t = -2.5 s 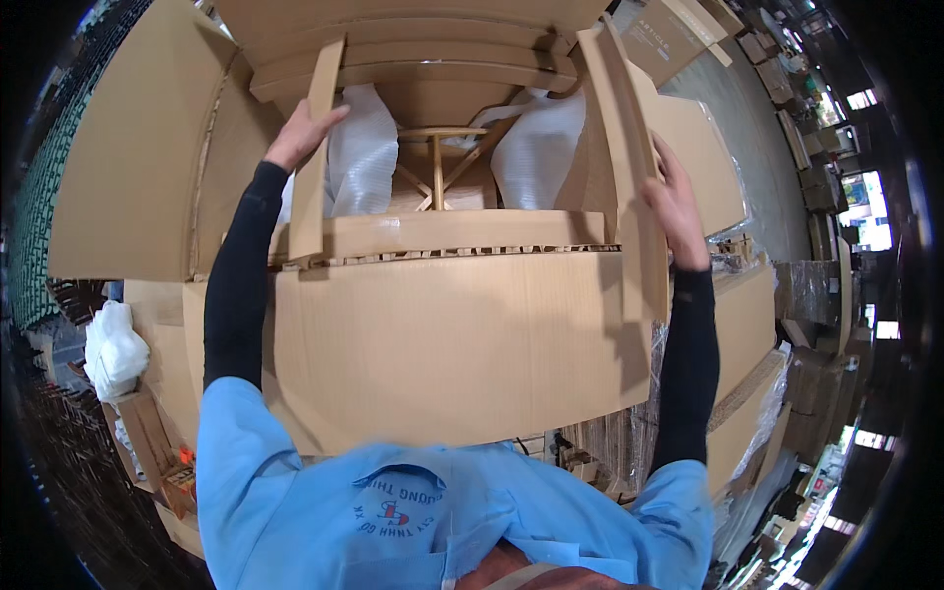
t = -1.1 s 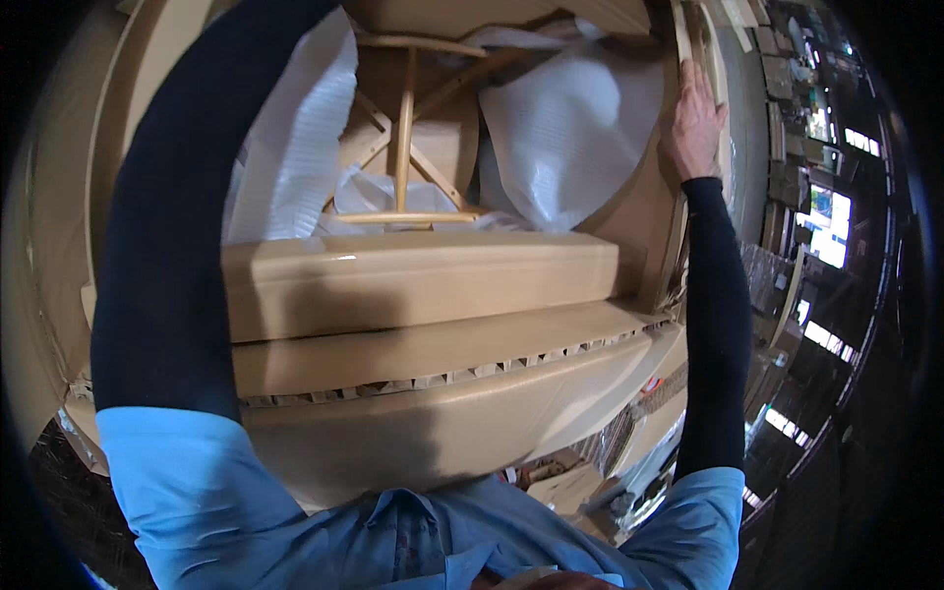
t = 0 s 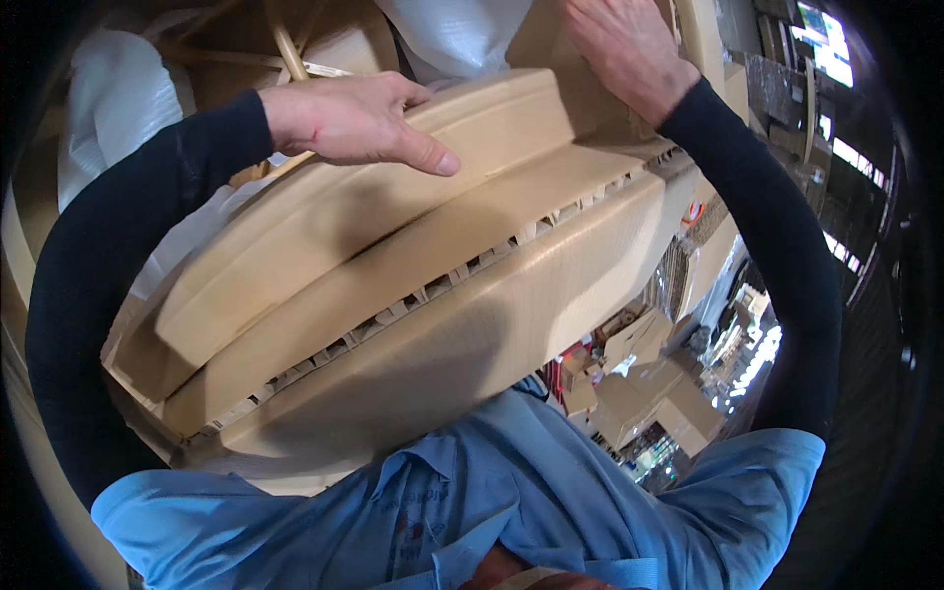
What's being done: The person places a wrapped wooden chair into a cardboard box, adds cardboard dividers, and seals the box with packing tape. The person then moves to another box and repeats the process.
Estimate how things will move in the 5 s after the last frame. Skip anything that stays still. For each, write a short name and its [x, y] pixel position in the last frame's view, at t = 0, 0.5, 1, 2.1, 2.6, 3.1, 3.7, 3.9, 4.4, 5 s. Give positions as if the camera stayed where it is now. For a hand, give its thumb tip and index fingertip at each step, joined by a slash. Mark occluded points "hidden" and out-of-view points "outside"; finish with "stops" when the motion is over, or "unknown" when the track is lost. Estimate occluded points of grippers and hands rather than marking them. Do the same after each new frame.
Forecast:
short cardboard edge strip: [80, 217] [80, 217] [80, 217] [80, 217] [80, 217] [82, 199] [98, 261] [79, 257] [41, 312] [65, 355]
short cardboard edge strip: [661, 22] [631, 70] [628, 112] outside outside stops
left hand: [454, 170]/[434, 129] [460, 187]/[440, 135] [450, 200]/[440, 140] [478, 178]/[427, 129] unknown
right hand: outside [646, 4]/outside outside outside [45, 230]/[96, 92] [52, 250]/[45, 227] [65, 290]/[53, 256] [63, 297]/[44, 240] [87, 385]/[46, 370] [212, 383]/[181, 326]

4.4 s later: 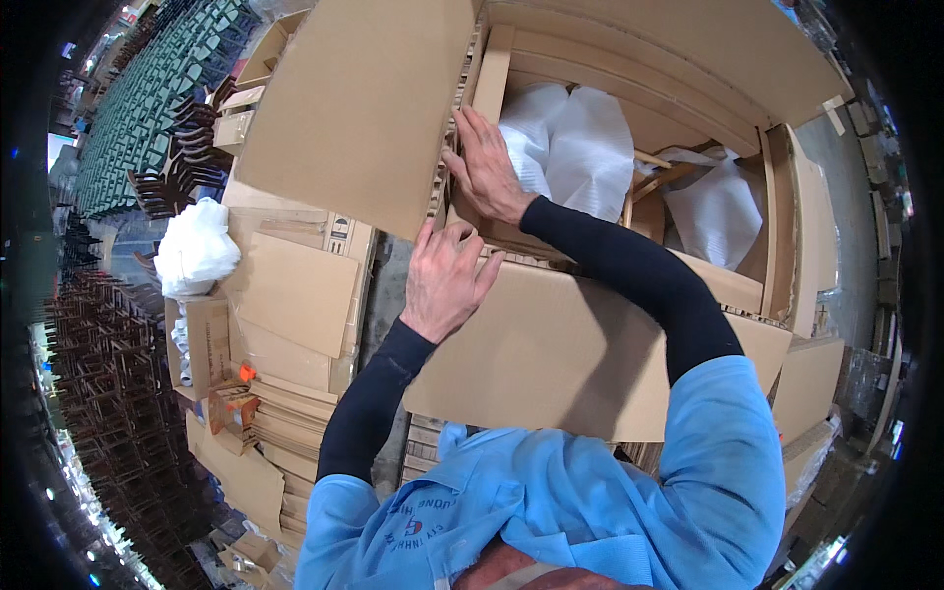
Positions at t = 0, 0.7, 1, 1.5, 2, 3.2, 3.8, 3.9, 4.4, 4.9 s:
short cardboard edge strip: [485, 111] [470, 138] [502, 120] [469, 125] [462, 111] hidden hidden hidden hidden hidden
left hand: [492, 262]/[476, 248] [464, 267]/[436, 255] [519, 178]/[484, 152] [464, 197]/[442, 189] [498, 151]/[467, 118] [416, 486]/[415, 490] [446, 475]/[449, 481] [453, 477]/[455, 485] [435, 502]/[440, 507] [425, 511]/[434, 510]
right hand: [450, 164]/[457, 118] [525, 270]/[508, 237] [526, 263]/[511, 231] [526, 262]/[509, 229] [524, 263]/[505, 228] [378, 336]/[375, 312] [358, 399]/[352, 384] [351, 393]/[348, 378] [395, 436]/[393, 423] [348, 519]/[351, 511]

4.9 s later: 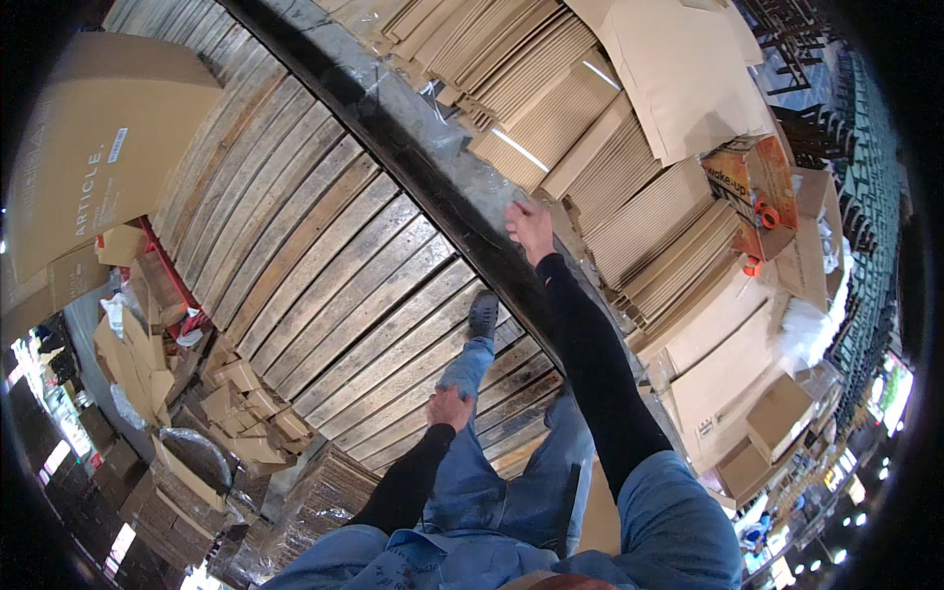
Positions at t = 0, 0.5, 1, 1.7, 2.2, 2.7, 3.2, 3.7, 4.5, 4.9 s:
long cardboard edge strip: hidden hidden hidden [433, 360] outside outside outside outside outside outside
long cardboard edge strip: hidden hidden hidden [431, 356] [504, 579] outside outside outside outside outside
left hand: [469, 398]/[453, 390] [412, 353]/[401, 357] [372, 335]/[364, 334] [427, 335]/[451, 377] outside outside outside outside outside outside
right hand: [512, 207]/[513, 208] [527, 127]/[524, 133] [544, 159]/[532, 164] [376, 506]/[379, 476] [358, 589]/[420, 589] outside outside outside outside outside

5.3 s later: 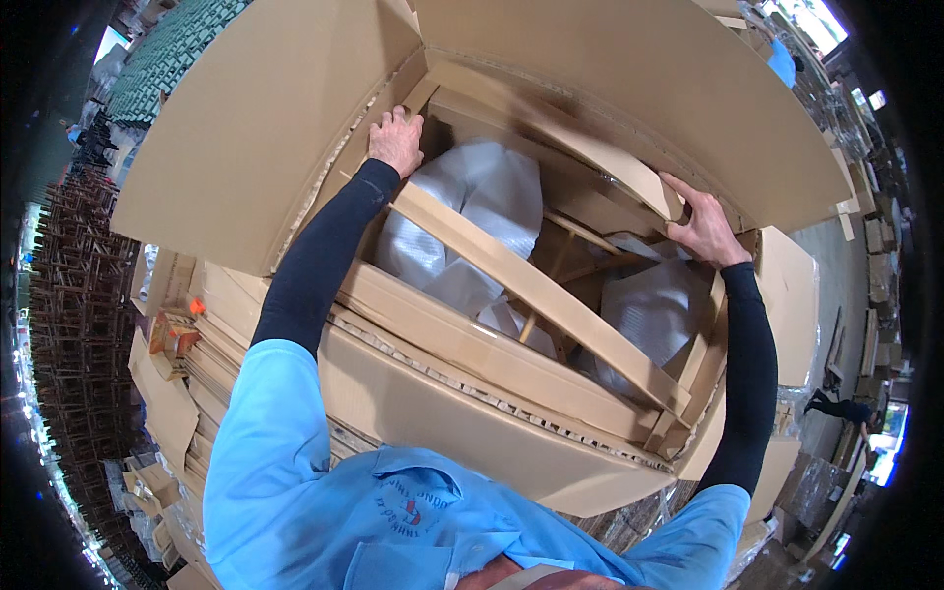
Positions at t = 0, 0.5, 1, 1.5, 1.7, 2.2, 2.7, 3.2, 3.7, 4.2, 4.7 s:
short cardboard edge strip: [381, 159] [381, 158] [386, 155] [361, 183] [372, 169] [368, 175] [336, 203] [336, 203] [336, 203] [349, 193] [326, 240]
long cardboard edge strip: [612, 162] [606, 131] [582, 133] [631, 158] [618, 154] [604, 168] stops
long cardboard edge strip: [524, 280] [524, 280] [524, 280] [524, 280] [524, 280] [524, 280] [516, 286] [451, 317] [438, 320] [434, 333] [412, 341]
left hand: [414, 153]/[413, 121] [406, 132]/[419, 119] [405, 130]/[419, 109] [389, 116]/[418, 98] [393, 119]/[424, 95] [390, 136]/[418, 102] [437, 109]/[445, 85] [377, 252]/[383, 216] [390, 237]/[385, 242] [374, 244]/[353, 221] [381, 231]/[359, 213]
right hand: [675, 228]/[666, 174] [692, 200]/[677, 153] [642, 179]/[629, 145] [622, 153]/[640, 167] [613, 150]/[635, 165] [612, 161]/[619, 177] [543, 270]/[540, 265] [564, 364]/[546, 359] [551, 361]/[551, 339] [533, 394]/[538, 366] [511, 400]/[519, 374]

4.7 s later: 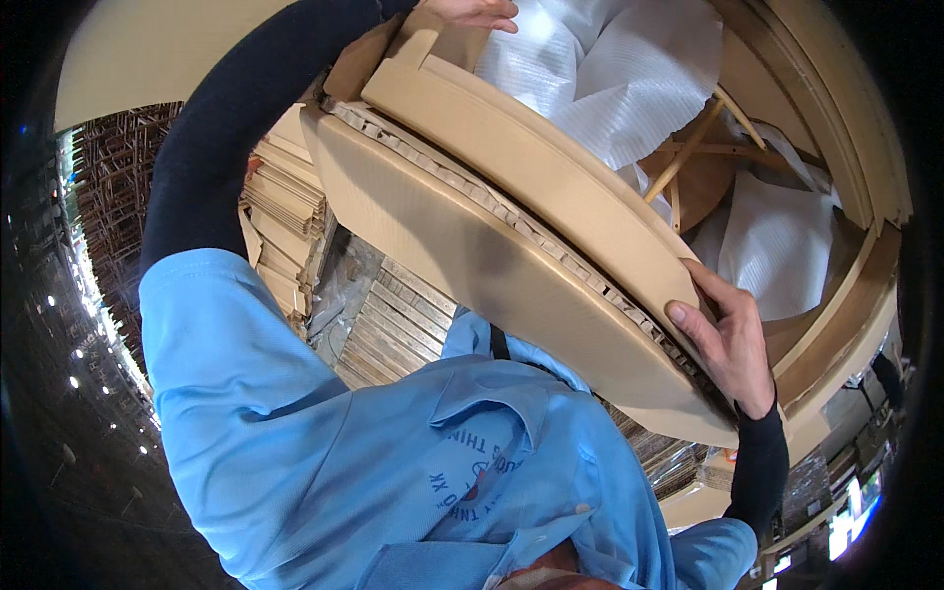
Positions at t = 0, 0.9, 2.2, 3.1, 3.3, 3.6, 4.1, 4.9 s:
short cardboard edge strip: [423, 29] outside [573, 70] hidden hidden hidden hidden hidden
long cardboard edge strip: [568, 199] [645, 274] [643, 286] hidden hidden hidden hidden hidden
flat cardboard sheet: hidden hidden hidden [308, 91] [308, 91] [308, 91] [329, 94] [203, 284]
left hand: [503, 31]/[470, 5] [481, 22]/[466, 9] [602, 258]/[631, 228] [380, 307]/[382, 306] [387, 295]/[387, 298] [402, 312]/[394, 310] [390, 299]/[387, 306] [246, 278]/[259, 260]
right hand: [668, 310]/[676, 270] [717, 308]/[754, 268] [771, 283]/[786, 272] [416, 367]/[401, 340] [339, 287]/[345, 272] [365, 184]/[371, 188] [366, 114]/[376, 118] [295, 307]/[300, 297]

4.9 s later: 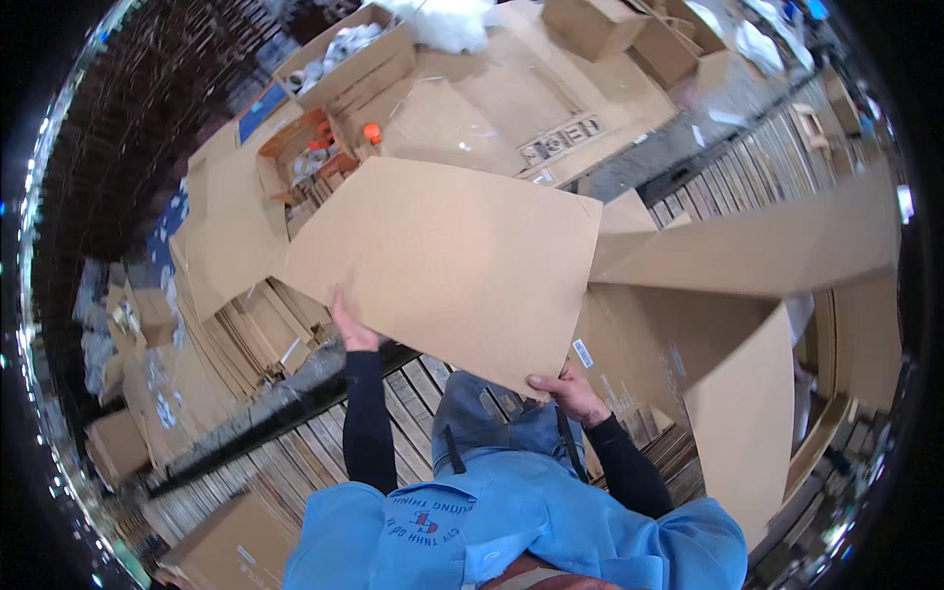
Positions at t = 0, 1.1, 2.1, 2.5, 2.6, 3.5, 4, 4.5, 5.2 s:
flat cardboard sheet: [457, 265] [807, 441] [822, 387] [834, 431] [834, 441] [443, 370] [352, 464] [389, 443] [467, 414]
left hand: [336, 294]/[359, 280] [762, 302]/[758, 299] [743, 285]/[741, 251] [792, 303]/[784, 266] [798, 342]/[795, 299] [436, 487]/[421, 484] [365, 468]/[358, 467] [415, 454]/[402, 441] [418, 449]/[406, 442]
right hand: [531, 375]/[524, 363] [776, 498]/[779, 489] [772, 457]/[773, 458] [772, 516]/[792, 506] [760, 530]/[781, 520] [584, 425]/[578, 403] [477, 446]/[466, 432] [487, 449]/[486, 438] [529, 427]/[528, 412]

